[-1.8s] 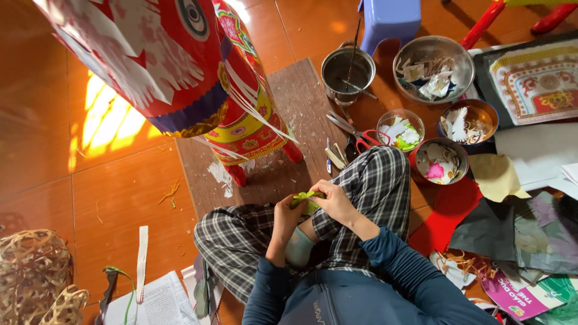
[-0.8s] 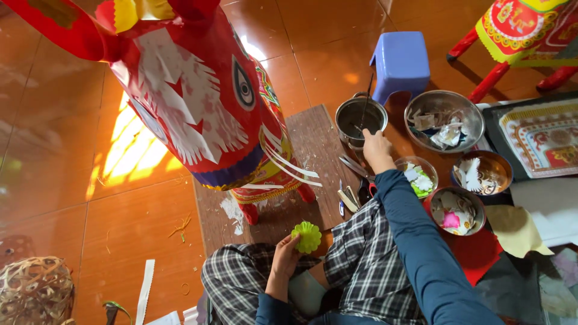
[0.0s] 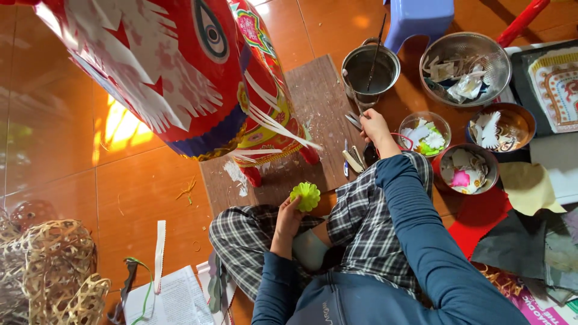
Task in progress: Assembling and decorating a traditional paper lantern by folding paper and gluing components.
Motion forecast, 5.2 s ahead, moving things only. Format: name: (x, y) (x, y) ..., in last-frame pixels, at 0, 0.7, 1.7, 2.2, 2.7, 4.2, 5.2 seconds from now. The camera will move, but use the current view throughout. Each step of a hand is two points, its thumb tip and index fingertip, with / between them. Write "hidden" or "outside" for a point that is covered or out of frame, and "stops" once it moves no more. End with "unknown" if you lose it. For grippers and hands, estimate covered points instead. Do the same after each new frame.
green paper flower: (305, 196) (299, 201) (278, 196) (281, 197) (293, 196) (285, 230) outside
thin glue stick: (353, 94) (350, 83) (304, 222) (312, 209) (317, 199) (388, 102) (388, 102)
left hand: (299, 195)/(301, 191) (290, 198)/(296, 194) (267, 204)/(273, 194) (268, 202)/(277, 192) (279, 200)/(288, 192) (303, 235)/(291, 218) outside
right hand: (362, 118)/(359, 117) (357, 110)/(358, 105) (341, 228)/(331, 221) (348, 219)/(340, 213) (350, 210)/(343, 203) (286, 232)/(290, 224) outside

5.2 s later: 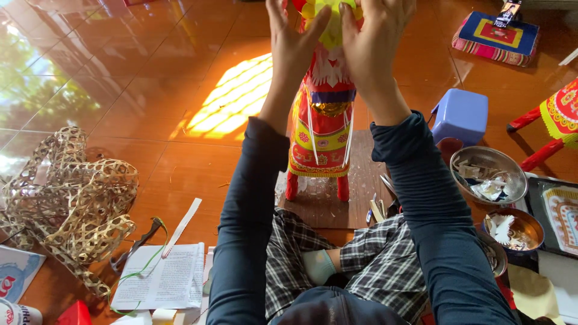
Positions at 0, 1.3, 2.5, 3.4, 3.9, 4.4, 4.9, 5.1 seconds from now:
green paper flower: (331, 20) (328, 29) (320, 22) (320, 40) (320, 40) (312, 57) (306, 44) (304, 46)
red paper horse lantern: (323, 104) (323, 104) (323, 104) (323, 104) (323, 104) (317, 97) (332, 78) (335, 80)
left hand: (328, 14)/outside (317, 29)/outside (306, 53)/(318, 35) (270, 82)/(287, 65) (279, 198)/(274, 182) (290, 209)/(277, 194) (282, 206)/(270, 198) (283, 198)/(272, 193)
right hand: (341, 2)/outside (339, 17)/outside (368, 51)/(342, 19) (383, 70)/(363, 61) (362, 208)/(361, 198) (327, 211)/(329, 195) (332, 190)/(339, 176) (331, 203)/(337, 188)

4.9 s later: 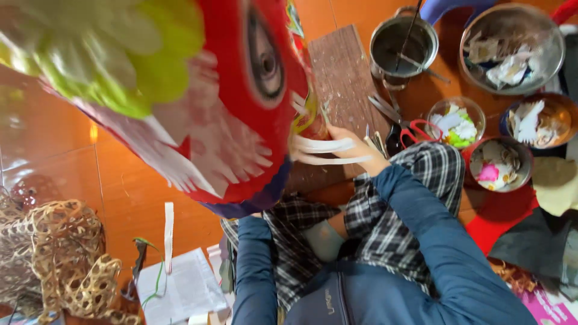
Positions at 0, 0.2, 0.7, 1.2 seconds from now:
green paper flower: (122, 61) (120, 70) (38, 33) hidden
red paper horse lantern: (212, 113) (224, 107) (196, 109) outside
left hand: (269, 183)/(253, 178) (265, 178)/(252, 175) (265, 155)/(262, 161) (284, 163)/(282, 173)
right hand: (317, 150)/(321, 127) (321, 159)/(323, 138) (300, 155)/(311, 149) (257, 54)/(267, 52)

